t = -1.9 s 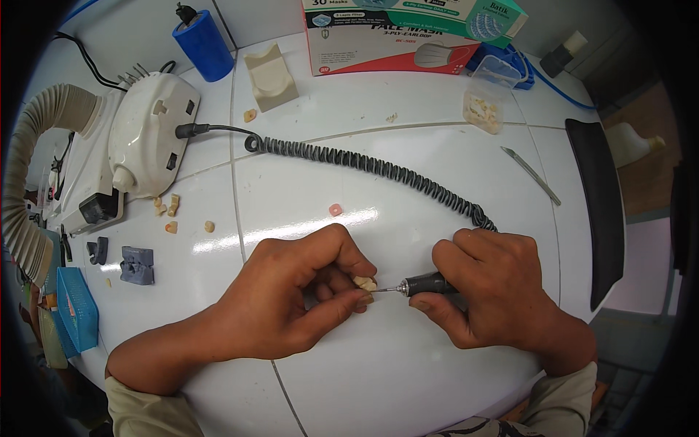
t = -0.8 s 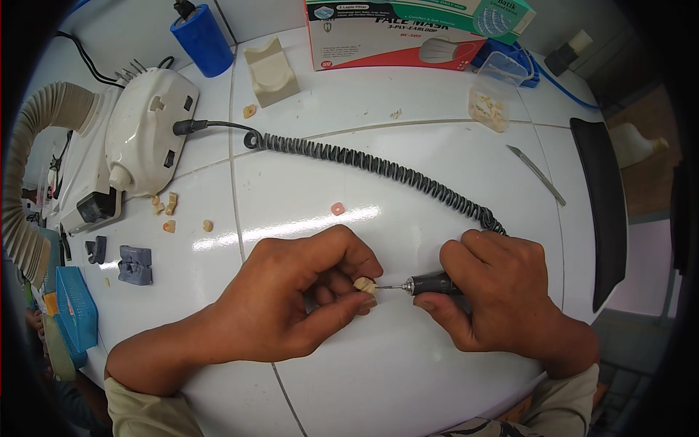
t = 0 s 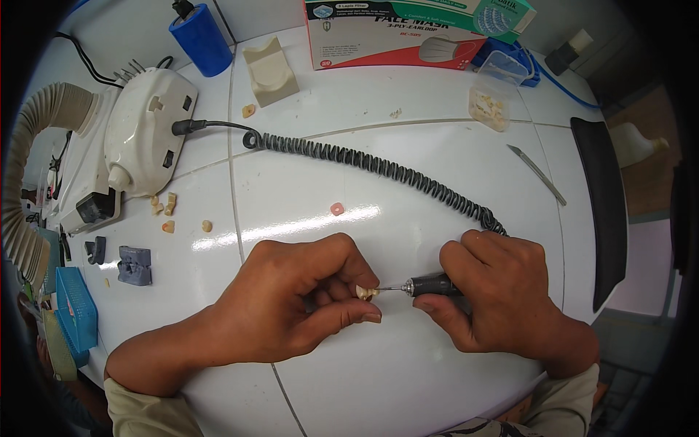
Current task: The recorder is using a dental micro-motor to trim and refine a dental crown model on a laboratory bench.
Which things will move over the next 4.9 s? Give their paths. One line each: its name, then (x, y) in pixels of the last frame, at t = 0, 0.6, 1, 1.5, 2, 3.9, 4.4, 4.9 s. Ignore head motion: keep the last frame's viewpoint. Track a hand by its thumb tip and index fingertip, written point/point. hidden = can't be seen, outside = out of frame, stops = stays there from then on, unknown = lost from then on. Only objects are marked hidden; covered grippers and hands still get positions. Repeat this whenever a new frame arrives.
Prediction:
left hand: (366, 309)/(360, 291) (366, 311)/(361, 289) (363, 300)/(365, 282) (368, 303)/(368, 283) (368, 303)/(362, 284) (367, 308)/(375, 271) (369, 309)/(372, 274) (371, 310)/(372, 276)

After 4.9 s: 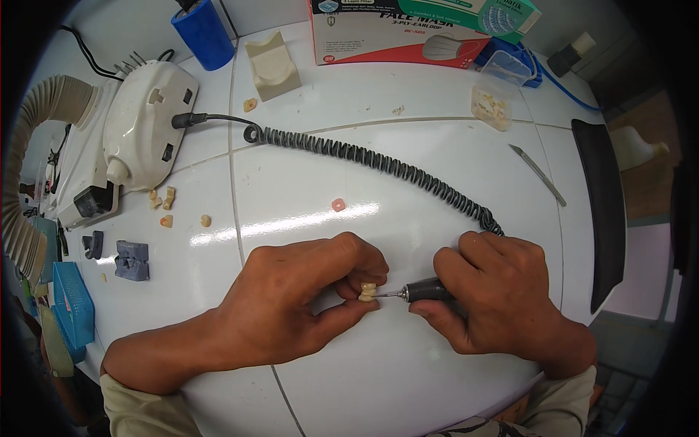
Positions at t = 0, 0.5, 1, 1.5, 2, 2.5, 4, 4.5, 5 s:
left hand: (370, 307)/(372, 273) (370, 310)/(371, 291) (373, 316)/(364, 295) stops

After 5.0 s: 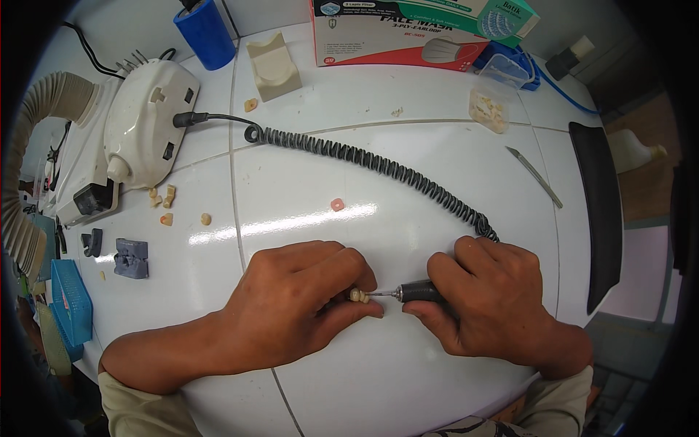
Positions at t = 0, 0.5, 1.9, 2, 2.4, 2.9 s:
left hand: (373, 314)/(359, 291) (373, 315)/(361, 290) (365, 309)/(346, 293) (363, 308)/(343, 294) stops

